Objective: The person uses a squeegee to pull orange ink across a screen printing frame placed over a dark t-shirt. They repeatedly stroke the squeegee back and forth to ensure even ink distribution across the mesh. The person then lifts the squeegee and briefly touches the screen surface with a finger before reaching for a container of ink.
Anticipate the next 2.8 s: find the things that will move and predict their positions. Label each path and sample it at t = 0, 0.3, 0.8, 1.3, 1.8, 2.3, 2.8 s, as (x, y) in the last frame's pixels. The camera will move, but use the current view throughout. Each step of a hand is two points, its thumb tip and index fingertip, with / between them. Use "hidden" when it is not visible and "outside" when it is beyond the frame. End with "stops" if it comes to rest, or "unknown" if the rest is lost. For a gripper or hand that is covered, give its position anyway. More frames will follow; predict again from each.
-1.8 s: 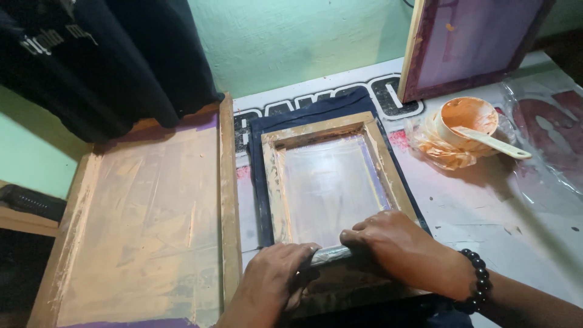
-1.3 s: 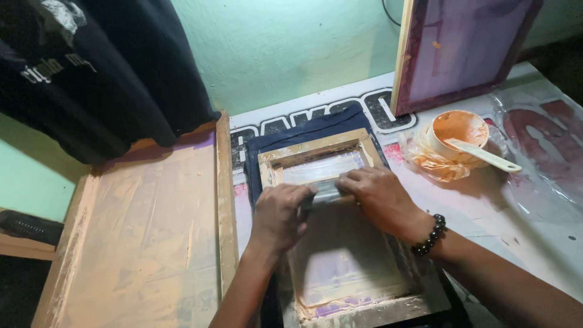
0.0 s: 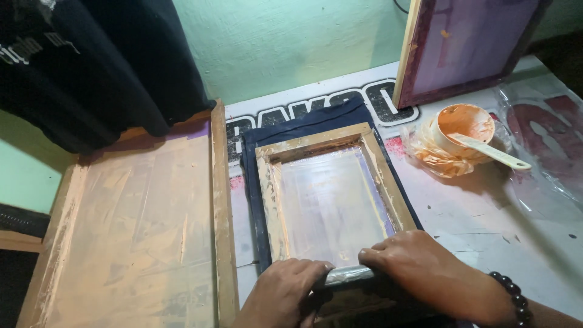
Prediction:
metal-handled squeegee: (347, 279) (330, 199) (319, 175) (337, 253) (329, 195) (321, 178) (336, 241)
left hand: (312, 310)/(331, 271) (313, 212)/(317, 197) (300, 189)/(304, 171) (317, 269)/(322, 246) (309, 214)/(314, 190) (301, 195)/(305, 179) (309, 258)/(320, 232)
right hand: (379, 272)/(374, 269) (350, 204)/(341, 186) (346, 177)/(338, 167) (365, 247)/(364, 249) (354, 196)/(346, 185) (347, 181)/(338, 171) (371, 237)/(362, 238)

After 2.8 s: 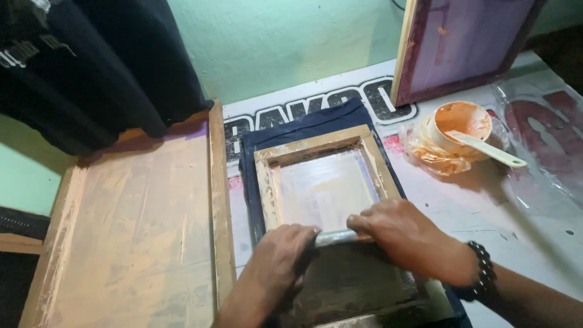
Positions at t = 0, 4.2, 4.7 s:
metal-handled squeegee: (336, 241) (354, 202) (354, 202)
small wooden screen printing frame: (335, 228) (337, 198) (329, 180)
dark navy t-shirt: (332, 224) (335, 202) (331, 186)
right hand: (371, 236)/(362, 237) (437, 255)/(435, 244) (420, 231)/(417, 216)

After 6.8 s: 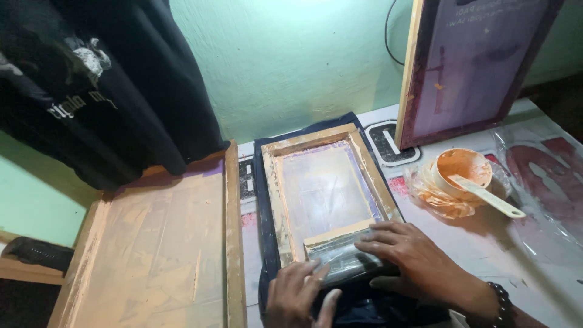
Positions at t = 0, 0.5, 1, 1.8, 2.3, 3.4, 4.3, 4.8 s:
metal-handled squeegee: (348, 257) (337, 225) (320, 172) (338, 219) (327, 196) (339, 213) (315, 151) (331, 209)
left hand: (340, 289)/(327, 263) (313, 238)/(324, 228) (309, 188)/(308, 180) (319, 226)/(331, 213) (310, 199)/(313, 190) (314, 232)/(330, 211) (297, 166)/(305, 152) (310, 219)/(323, 209)
right hand: (368, 283)/(354, 247) (367, 224)/(356, 221) (333, 175)/(329, 168) (348, 214)/(343, 214) (339, 212)/(343, 195) (360, 216)/(347, 215) (326, 159)/(327, 150) (356, 217)/(344, 215)

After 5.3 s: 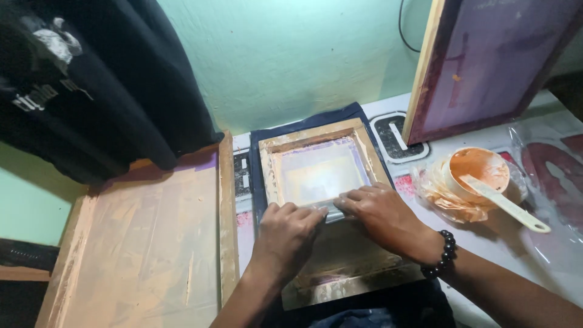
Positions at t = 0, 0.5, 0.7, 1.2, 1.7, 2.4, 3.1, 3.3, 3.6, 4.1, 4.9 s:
metal-handled squeegee: (332, 212) (315, 156) (322, 175) (325, 181) (328, 191) (319, 161) (332, 209) (323, 179) (319, 170) (336, 228) (326, 188)
left hand: (317, 219)/(326, 209) (297, 173)/(303, 154) (299, 195)/(310, 173) (305, 189)/(315, 184) (301, 212)/(311, 191) (300, 175)/(305, 163) (317, 222)/(327, 211) (307, 189)/(307, 183) (300, 183)/(302, 169) (323, 237)/(331, 222) (306, 206)/(312, 187)
right hand: (358, 218)/(335, 205) (334, 162)/(331, 154) (341, 176)/(336, 169) (334, 181)/(339, 179) (346, 191)/(342, 187) (330, 167)/(334, 160) (341, 206)/(343, 205) (339, 175)/(337, 176) (329, 173)/(331, 164) (352, 220)/(339, 215) (343, 186)/(341, 186)

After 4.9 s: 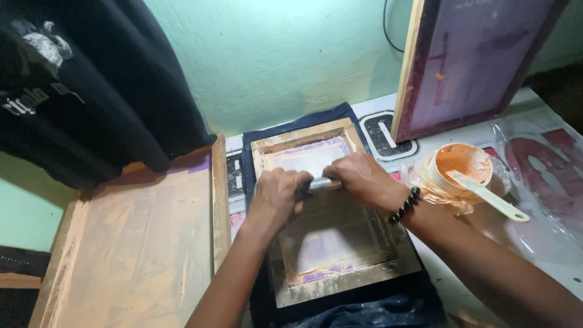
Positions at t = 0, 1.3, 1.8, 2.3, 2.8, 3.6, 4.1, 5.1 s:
metal-handled squeegee: (320, 185) (330, 226) (307, 149) (318, 175) (326, 199) (309, 152) (327, 210) (317, 176)
left hand: (300, 203)/(305, 184) (319, 234)/(318, 230) (291, 162)/(293, 149) (298, 196)/(302, 179) (310, 214)/(310, 205) (289, 174)/(296, 150) (312, 232)/(311, 218) (299, 187)/(297, 182)
right hand: (336, 182)/(334, 183) (345, 222)/(345, 225) (322, 156)/(325, 149) (331, 182)/(333, 173) (340, 200)/(339, 198) (319, 158)/(328, 151) (349, 210)/(342, 211) (332, 179)/(333, 173)

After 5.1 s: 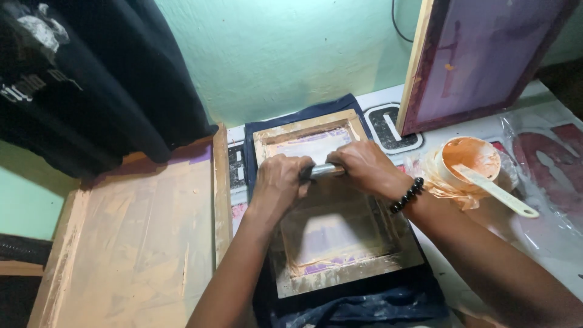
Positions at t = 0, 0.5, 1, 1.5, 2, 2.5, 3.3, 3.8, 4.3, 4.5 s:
metal-handled squeegee: (322, 171) (330, 229) (319, 156) (329, 189) (307, 137) (321, 170) (321, 168) (314, 160) (321, 177) (332, 227)
left hand: (303, 183)/(302, 177) (317, 247)/(321, 229) (300, 171)/(303, 155) (306, 209)/(311, 193) (289, 153)/(293, 137) (303, 188)/(307, 171) (306, 182)/(308, 169) (297, 174)/(302, 161) (305, 191)/(307, 178) (312, 238)/(318, 224)
right hand: (337, 174)/(338, 168) (352, 226)/(338, 220) (333, 162)/(336, 155) (345, 188)/(345, 189) (320, 145)/(320, 136) (334, 179)/(336, 168) (339, 169)/(338, 167) (334, 166)/(328, 154) (337, 189)/(339, 177) (361, 216)/(352, 220)

